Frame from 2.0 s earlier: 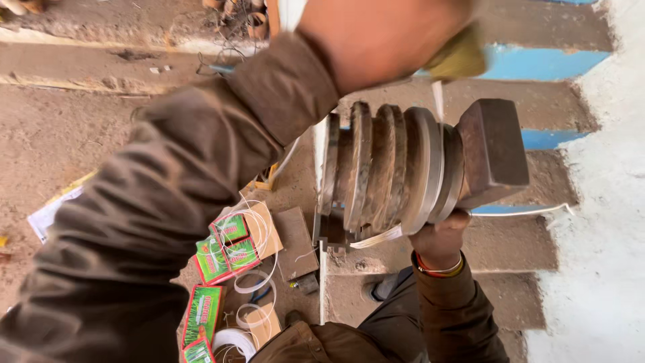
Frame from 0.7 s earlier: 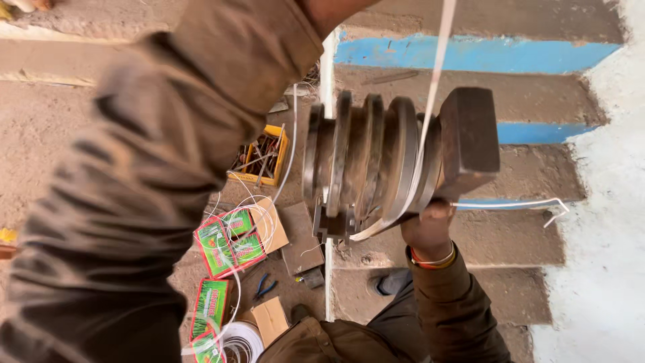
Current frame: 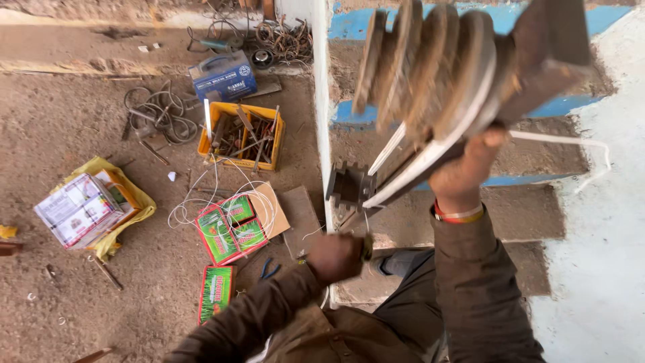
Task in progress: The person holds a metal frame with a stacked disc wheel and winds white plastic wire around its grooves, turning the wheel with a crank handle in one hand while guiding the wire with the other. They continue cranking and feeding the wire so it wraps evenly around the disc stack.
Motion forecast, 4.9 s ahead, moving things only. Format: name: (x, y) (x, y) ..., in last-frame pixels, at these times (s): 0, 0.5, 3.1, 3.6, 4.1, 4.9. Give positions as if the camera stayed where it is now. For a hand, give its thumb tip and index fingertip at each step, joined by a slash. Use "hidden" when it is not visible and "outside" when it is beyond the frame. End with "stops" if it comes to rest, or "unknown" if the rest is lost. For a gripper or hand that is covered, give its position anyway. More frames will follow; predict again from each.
metal winding frame with stacked discs: (459, 91) (419, 159) (383, 141) (411, 119) (454, 119) (435, 91)
white plastic wire: (428, 156) (437, 209) hidden (398, 197) (404, 214) (431, 166)
small olive-yellow cloth: (367, 247) (508, 36) hidden hidden (344, 177) (371, 135)
left hand: (360, 247)/(359, 244) (493, 9)/outside unknown
right hand: (427, 139)/(470, 123) (421, 192)/(439, 185) (403, 112)/(431, 73) (413, 157)/(452, 145) (496, 148)/(516, 98) (445, 142)/(478, 100)

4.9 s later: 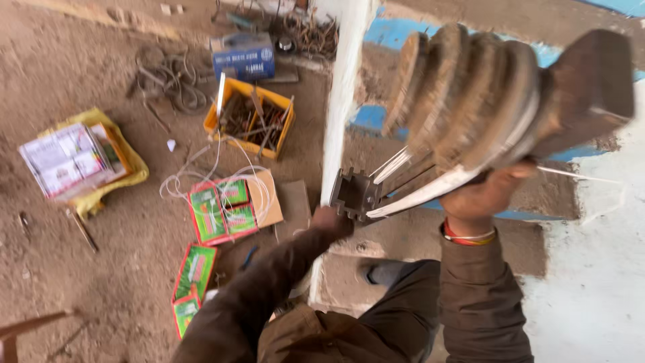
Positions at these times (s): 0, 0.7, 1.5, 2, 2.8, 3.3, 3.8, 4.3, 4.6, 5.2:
metal winding frame with stacked discs: (484, 111) (436, 151) (503, 125) (433, 146) (477, 144) (476, 116) (432, 151) (485, 141) (496, 132) hidden
white plastic wire: (443, 184) (433, 219) (440, 201) (428, 208) (408, 218) (424, 178) (425, 200) (425, 219) (432, 212) (437, 217)
small olive-yellow cloth: (406, 140) (552, 26) (352, 238) (354, 206) (357, 153) (348, 239) (351, 197) (354, 159) (340, 159) (352, 165)
left hand: (351, 217)/(351, 214) (503, 11)/outside (350, 234)/(347, 232) unknown
right hand: (482, 160)/(523, 127) (430, 179)/(460, 154) (488, 181)/(563, 167) (442, 168)/(448, 133) (527, 198)/(503, 140) (458, 160)/(504, 141) (418, 189)/(443, 170) (531, 192)/(524, 140) (543, 189)/(536, 138) unknown

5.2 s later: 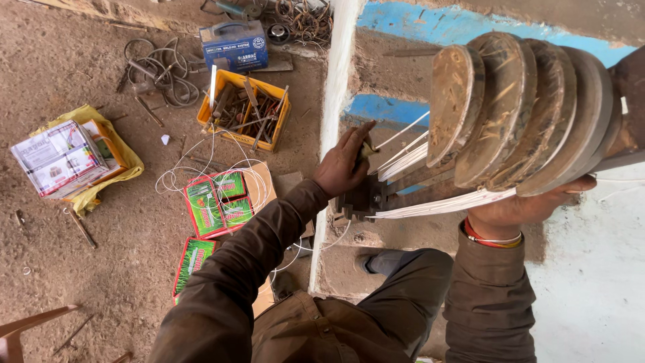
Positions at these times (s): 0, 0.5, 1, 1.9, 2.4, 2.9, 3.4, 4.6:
metal winding frame with stacked discs: hidden hidden hidden (465, 119) (491, 137) (484, 78) (443, 146) (438, 132)
white plastic wire: (453, 204) (440, 214) (452, 198) (430, 209) (416, 216) (431, 151) (432, 208) (467, 225)
small olive-yellow cloth: (365, 149) (369, 135) hidden hidden (354, 149) (350, 223) (446, 25) (594, 32)
left hand: (363, 159)/(372, 122) (381, 134)/(365, 134) (356, 202)/(347, 199) unknown

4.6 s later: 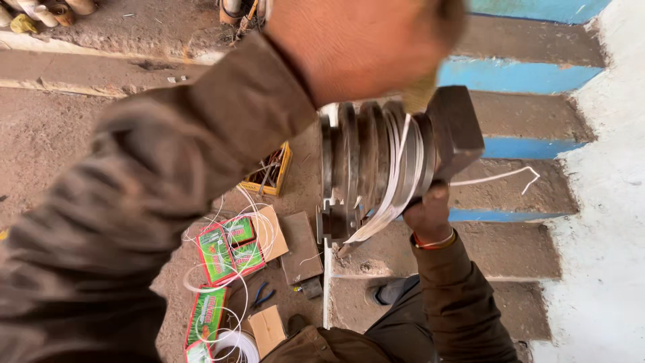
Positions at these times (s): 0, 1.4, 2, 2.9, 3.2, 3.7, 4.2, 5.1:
metal winding frame with stacked discs: (393, 161) (380, 166) (446, 162) (396, 192) (442, 171) (436, 123) (381, 164) (416, 119)
white plastic wire: (383, 212) (380, 217) (420, 230) (456, 216) (474, 209) (417, 178) (385, 212) (398, 174)
small olive-yellow cloth: (420, 89) (393, 57) hidden hidden (337, 198) (352, 257) (388, 75) (360, 253)
left hand: (429, 42)/(404, 36) (367, 84)/(363, 65) (355, 226)/(352, 222) unknown
right hand: (424, 183)/(412, 158) (405, 188)/(400, 168) (501, 187)/(471, 153) (424, 200)/(421, 172) (482, 188)/(467, 154) (413, 167)/(474, 145) (398, 185)/(406, 176) (429, 169)/(460, 128)

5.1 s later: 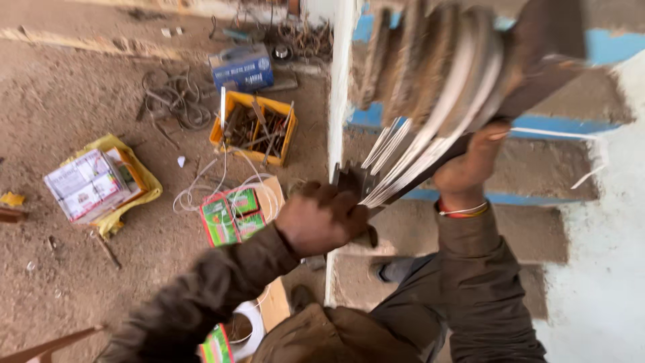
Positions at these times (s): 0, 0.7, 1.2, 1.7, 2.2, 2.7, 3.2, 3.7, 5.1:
metal winding frame with stacked discs: (459, 81) (469, 148) (441, 100) (430, 161) (424, 147) (469, 140) (460, 109) (430, 168) (475, 162)
white plastic wire: (423, 149) (487, 182) (408, 155) (418, 166) (432, 183) (487, 175) (427, 169) (415, 235) (489, 196)
small olive-yellow cloth: (367, 236) (355, 159) (360, 246) (410, 179) (499, 61) (349, 156) (356, 231) (432, 28) (350, 176)
left hand: (358, 225)/(344, 217) (354, 159)/(357, 152) (343, 224)/(337, 220) unknown
right hand: (465, 147)/(515, 97) (515, 173)/(502, 144) (445, 141)/(469, 109) (429, 179)/(432, 159) (423, 177)/(432, 159) (496, 172)/(506, 135) (447, 157)/(513, 138) (444, 194)/(451, 156) (546, 219)/(510, 158)

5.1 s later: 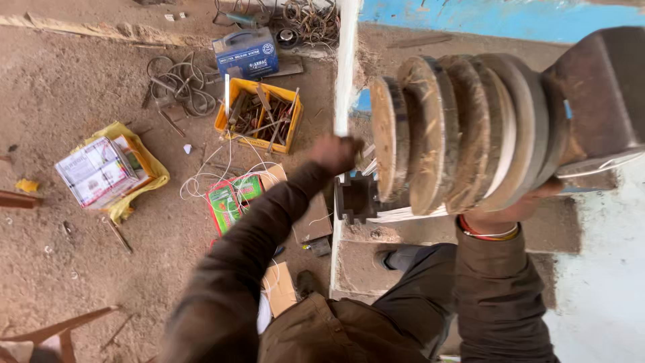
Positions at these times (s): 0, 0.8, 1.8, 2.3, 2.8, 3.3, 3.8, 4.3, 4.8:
metal winding frame with stacked discs: (484, 136) (427, 127) (416, 135) (487, 131) (455, 59) (450, 125) (437, 93) (435, 134) (480, 103)
white plastic wire: (498, 176) (414, 184) (426, 220) (456, 196) (446, 123) (430, 182) (407, 143) (422, 181) (443, 167)
small olive-yellow cloth: (358, 154) (403, 39) (530, 86) (469, 193) (436, 250) (384, 242) (358, 239) (363, 234) (367, 230)
left hand: (363, 156)/(359, 152) (419, 14)/outside (496, 21)/(454, 36) (365, 158)/(360, 157) (390, 214)/(375, 219) (367, 106)/(365, 95) (357, 225)/(349, 220) (382, 58)/(386, 49) (367, 224)/(359, 221)
right hand: (552, 193)/(519, 132) (438, 161)/(441, 139) (428, 140)/(460, 114) (526, 183)/(517, 127) (448, 107)/(483, 83) (498, 153)/(484, 112) (456, 130)/(462, 126) (446, 167)/(461, 145) (495, 162)/(530, 121)

